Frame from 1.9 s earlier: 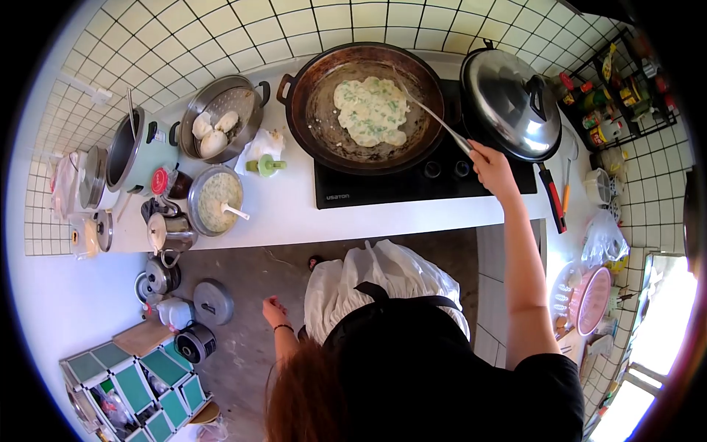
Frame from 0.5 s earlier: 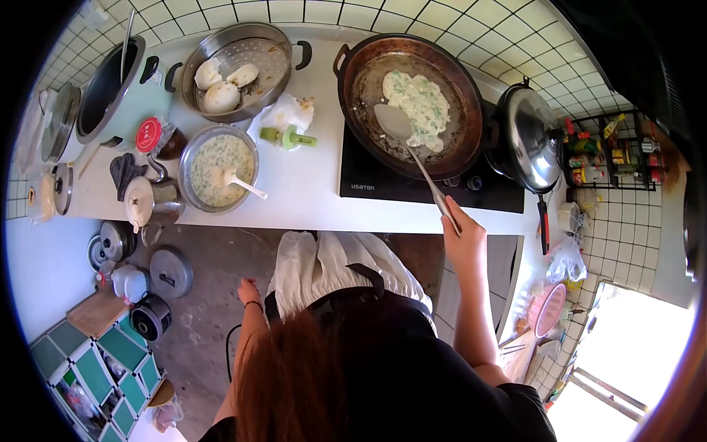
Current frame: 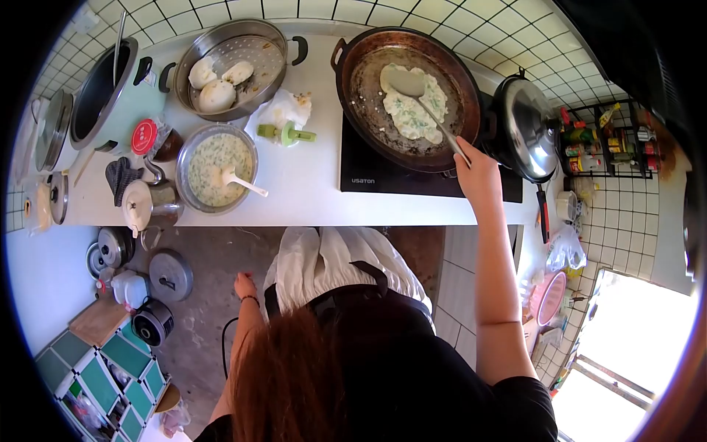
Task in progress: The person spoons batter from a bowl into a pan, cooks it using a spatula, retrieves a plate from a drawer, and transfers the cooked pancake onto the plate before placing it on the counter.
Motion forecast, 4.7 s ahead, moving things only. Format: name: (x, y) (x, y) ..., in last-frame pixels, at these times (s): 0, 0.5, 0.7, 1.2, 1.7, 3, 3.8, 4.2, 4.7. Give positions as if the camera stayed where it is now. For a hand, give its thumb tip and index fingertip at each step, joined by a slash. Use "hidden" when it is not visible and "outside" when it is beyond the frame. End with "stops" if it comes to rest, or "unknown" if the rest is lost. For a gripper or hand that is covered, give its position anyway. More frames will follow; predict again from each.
metal spatula: (430, 113) (446, 137) (446, 108) (453, 162) (453, 120) (465, 162) (433, 155) (418, 141) (405, 132)
right hand: (460, 156)/(461, 139) (479, 189)/(481, 170) (472, 147)/(473, 133) (484, 214)/(486, 196) (476, 157)/(477, 141) (501, 196)/(498, 180) (469, 195)/(467, 185) (451, 189)/(451, 176) (432, 182)/(433, 170)

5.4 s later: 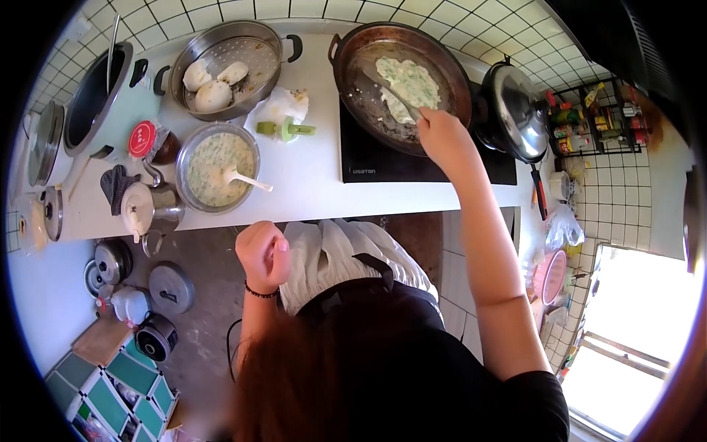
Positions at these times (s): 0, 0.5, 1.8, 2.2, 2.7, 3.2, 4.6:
metal spatula: (393, 95) (442, 66) (490, 116) (490, 100) (493, 97) (514, 99) (482, 90)
left hand: (285, 236)/(275, 248) (269, 236)/(261, 247) (351, 235)/(336, 249) (383, 250)/(368, 264) (408, 264)/(386, 277) (419, 251)/(395, 264) unknown
right hand: (423, 117)/(422, 114) (481, 92)/(473, 93) (519, 144)/(518, 132) (525, 121)/(520, 109) (531, 125)/(526, 109) (549, 142)/(546, 127) (522, 137)/(516, 122)

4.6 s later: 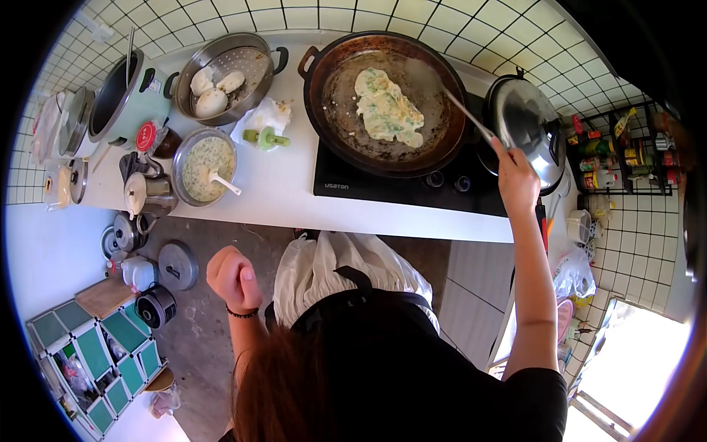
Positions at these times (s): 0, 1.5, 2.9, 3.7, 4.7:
metal spatula: (455, 102) (466, 109) (256, 332) (265, 345) (273, 339)
right hand: (507, 161)/(498, 141) (515, 172)/(509, 153) (323, 364)/(323, 361) (428, 181)/(447, 174) (427, 182)/(446, 176)

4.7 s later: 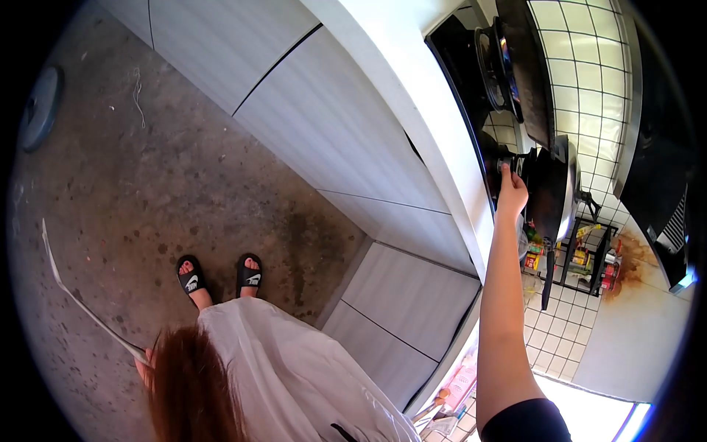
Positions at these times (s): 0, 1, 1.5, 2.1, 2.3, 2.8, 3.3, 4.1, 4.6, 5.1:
metal spatula: (88, 313) (87, 312) hidden hidden (675, 240) (622, 186) (614, 155) (620, 110) (615, 161) (608, 134)
green-flecked pancake: (527, 73) (527, 73) (527, 73) (527, 73) (527, 73) (527, 73) (552, 71) (607, 64) (621, 74) (621, 74)
right hand: (505, 165)/(510, 174) (503, 165)/(510, 175) (510, 389)/(506, 370) unknown

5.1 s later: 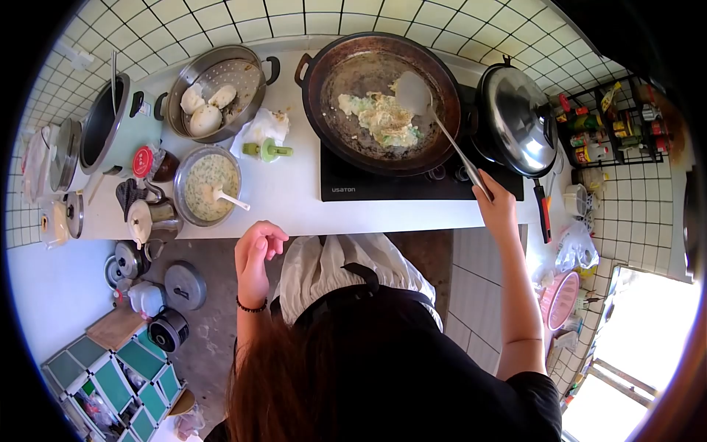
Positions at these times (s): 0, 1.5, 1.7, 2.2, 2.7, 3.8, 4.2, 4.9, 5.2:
metal spatula: (445, 131) (425, 81) (436, 87) (402, 168) (377, 148) (434, 103) (407, 117) (386, 160) (394, 146)
green-flecked pancake: (383, 118) (383, 118) (383, 118) (383, 118) (368, 115) (383, 123) stops
left hand: (261, 237)/(282, 239) (221, 282)/(243, 276) (221, 278)/(243, 272) (216, 268)/(240, 265) (192, 269)/(217, 264) (178, 274)/(203, 268) (183, 282)/(206, 276) (185, 292)/(209, 284) (187, 288)/(211, 281)
right hand: (478, 188)/(482, 171) (471, 119)/(468, 107) (488, 136)/(484, 115) (461, 205)/(461, 214) (424, 179)/(415, 163) (453, 168)/(458, 140) (443, 182)/(433, 155) (441, 217)/(435, 191) (438, 201)/(434, 177)

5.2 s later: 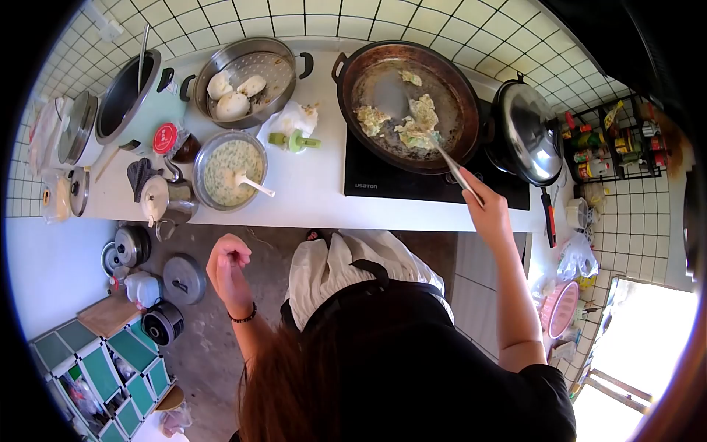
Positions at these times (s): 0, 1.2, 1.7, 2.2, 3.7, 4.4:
metal spatula: (431, 140) (436, 133) (482, 144) (478, 172) (469, 145) (483, 144)
right hand: (468, 192)/(465, 170) (467, 174)/(465, 153) (520, 192)/(518, 168) (525, 219)/(520, 192) (513, 185)/(501, 161) (524, 182)/(512, 161)

